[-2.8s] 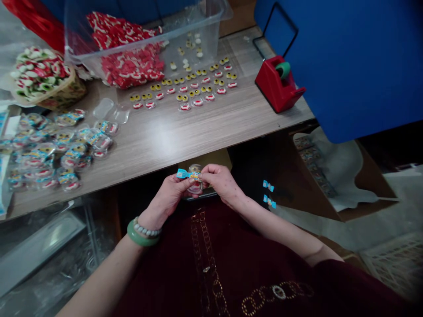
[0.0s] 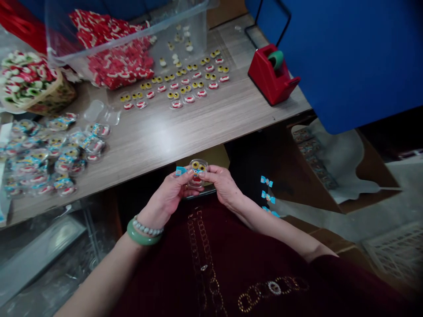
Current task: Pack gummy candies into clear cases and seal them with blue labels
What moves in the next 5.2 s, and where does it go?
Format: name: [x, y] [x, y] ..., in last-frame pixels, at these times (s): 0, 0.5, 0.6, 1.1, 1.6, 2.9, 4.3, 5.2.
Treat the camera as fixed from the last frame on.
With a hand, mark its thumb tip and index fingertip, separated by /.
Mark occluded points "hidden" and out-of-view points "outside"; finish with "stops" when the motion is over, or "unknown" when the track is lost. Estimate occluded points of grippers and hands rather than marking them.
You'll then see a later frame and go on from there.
clear case with gummy eyes and mouth: [197, 175] [197, 176] [197, 176] [193, 174] [185, 173] [82, 132] stops
blue bow-shaped label: [195, 173] [196, 175] [196, 175] [193, 174] [185, 172] hidden hidden hidden
clear case with gummy eyes and mouth: [175, 100] [175, 100] [175, 100] [175, 100] [175, 100] [175, 100] [175, 100] [181, 129]
clear plastic lid: [111, 116] [111, 116] [111, 116] [111, 116] [111, 116] [111, 116] [138, 164] [177, 126]
left hand: [195, 169]/[197, 172] [195, 172]/[192, 174] [197, 172]/[198, 173] [193, 174]/[191, 174] [190, 173]/[187, 174] [109, 149]/[110, 148] [120, 163]/[129, 162] [167, 133]/[170, 129]
right hand: [199, 174]/[202, 176] [198, 176]/[199, 177] [198, 176]/[200, 177] [198, 170]/[197, 175] [191, 173]/[194, 178] [225, 96]/[219, 99] [146, 181]/[141, 171] [182, 122]/[183, 124]

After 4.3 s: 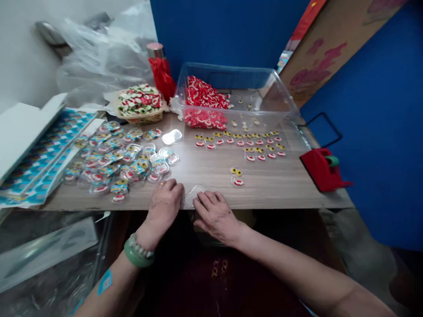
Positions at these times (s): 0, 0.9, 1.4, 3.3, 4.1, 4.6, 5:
clear case with gummy eyes and mouth: [237, 177] [237, 176] [236, 185] [264, 247] [269, 253] [263, 252] [262, 251]
clear plastic lid: [193, 196] [236, 175] [234, 184] hidden hidden hidden hidden
left hand: [179, 190]/[183, 190] [230, 179]/[230, 176] [239, 187]/[228, 184] [271, 249]/[254, 242] [273, 251]/[261, 250] [266, 247]/[255, 250] [266, 249]/[254, 249]
right hand: [196, 217]/[194, 205] [242, 174]/[240, 175] [238, 180]/[239, 182] [305, 200]/[302, 195] unknown

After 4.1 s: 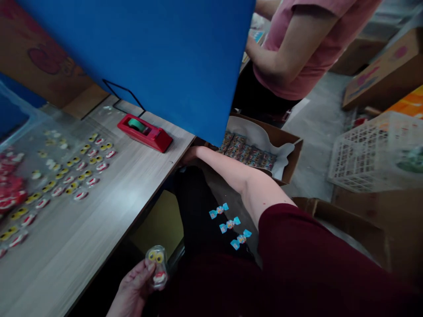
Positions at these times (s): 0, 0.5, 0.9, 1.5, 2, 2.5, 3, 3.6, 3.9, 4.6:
clear case with gummy eyes and mouth: [157, 267] [156, 269] [152, 274] outside outside outside outside [53, 316] outside outside
blue bow-shaped label: hidden hidden [203, 147] [51, 238] [57, 308] [82, 298] [70, 308] [63, 303] [60, 304] outside
left hand: [157, 262]/[159, 266] [155, 263]/[157, 271] [150, 270]/[154, 273] outside/[80, 308] outside outside/[58, 316] outside outside outside outside

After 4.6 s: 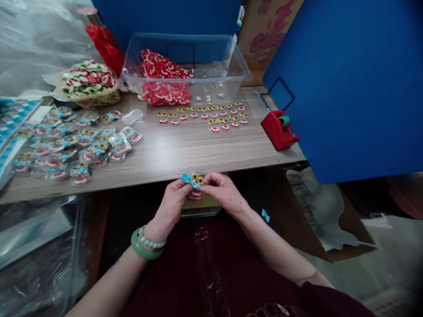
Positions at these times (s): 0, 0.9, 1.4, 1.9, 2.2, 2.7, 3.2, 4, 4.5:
clear case with gummy eyes and mouth: [196, 186] [201, 185] [197, 184] [193, 182] [199, 183] [206, 187] [206, 184] [208, 186] [204, 187]
blue bow-shaped label: [194, 183] [199, 184] [196, 183] [194, 180] [198, 181] [205, 185] [205, 184] [206, 187] [203, 188]
left hand: [199, 186]/[198, 187] [203, 187]/[202, 187] [200, 183]/[198, 185] [194, 178]/[192, 182] [199, 179]/[198, 182] [208, 184]/[204, 186] [208, 182]/[205, 183] [207, 184]/[203, 185] [208, 188]/[204, 184]
right hand: [199, 188]/[207, 189] [203, 185]/[209, 185] [200, 185]/[204, 188] [206, 181]/[207, 178] [206, 182]/[207, 183] [206, 186]/[208, 182] [208, 183]/[210, 186] stops

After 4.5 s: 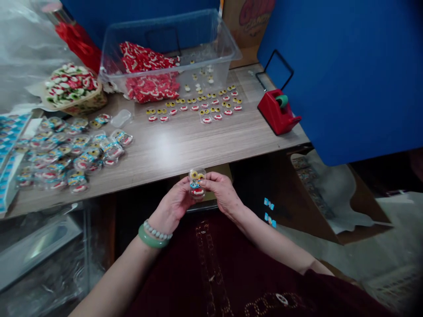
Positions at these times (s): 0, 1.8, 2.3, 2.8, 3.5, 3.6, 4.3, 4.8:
blue bow-shaped label: hidden [157, 244] [157, 243] [233, 191] [300, 201] [297, 190] [208, 137] [111, 169]
right hand: [199, 181]/[202, 184] [154, 216]/[147, 220] [160, 234]/[160, 235] [254, 186]/[252, 188] [299, 206]/[301, 202] [303, 199]/[303, 199] [215, 146]/[216, 143] [113, 169]/[130, 170]

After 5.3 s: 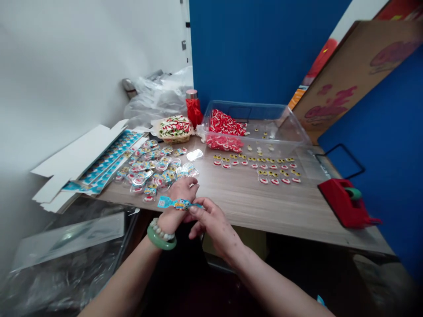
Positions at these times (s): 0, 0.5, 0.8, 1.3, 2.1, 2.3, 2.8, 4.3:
blue bow-shaped label: [180, 204] [164, 208] [159, 215] [170, 222] [189, 205] [190, 213] [208, 227] [217, 216]
clear case with gummy eyes and mouth: [264, 177] [264, 177] [264, 177] [264, 177] [263, 176] [261, 183] [257, 198] [246, 203]
clear plastic lid: [194, 155] [194, 155] [191, 156] [205, 171] [208, 183] stops
left hand: [195, 184]/[197, 183] [180, 184]/[184, 182] [181, 189]/[185, 189] [198, 204]/[200, 203] [207, 195]/[209, 191] [216, 196]/[215, 189] [246, 227]/[245, 223] [258, 208]/[251, 210]
right hand: [190, 205]/[191, 208] [177, 207]/[178, 206] [194, 161]/[189, 156] [210, 174]/[207, 168] [258, 185]/[254, 186] [257, 197]/[254, 199] [283, 206]/[280, 198] [248, 210]/[250, 214]

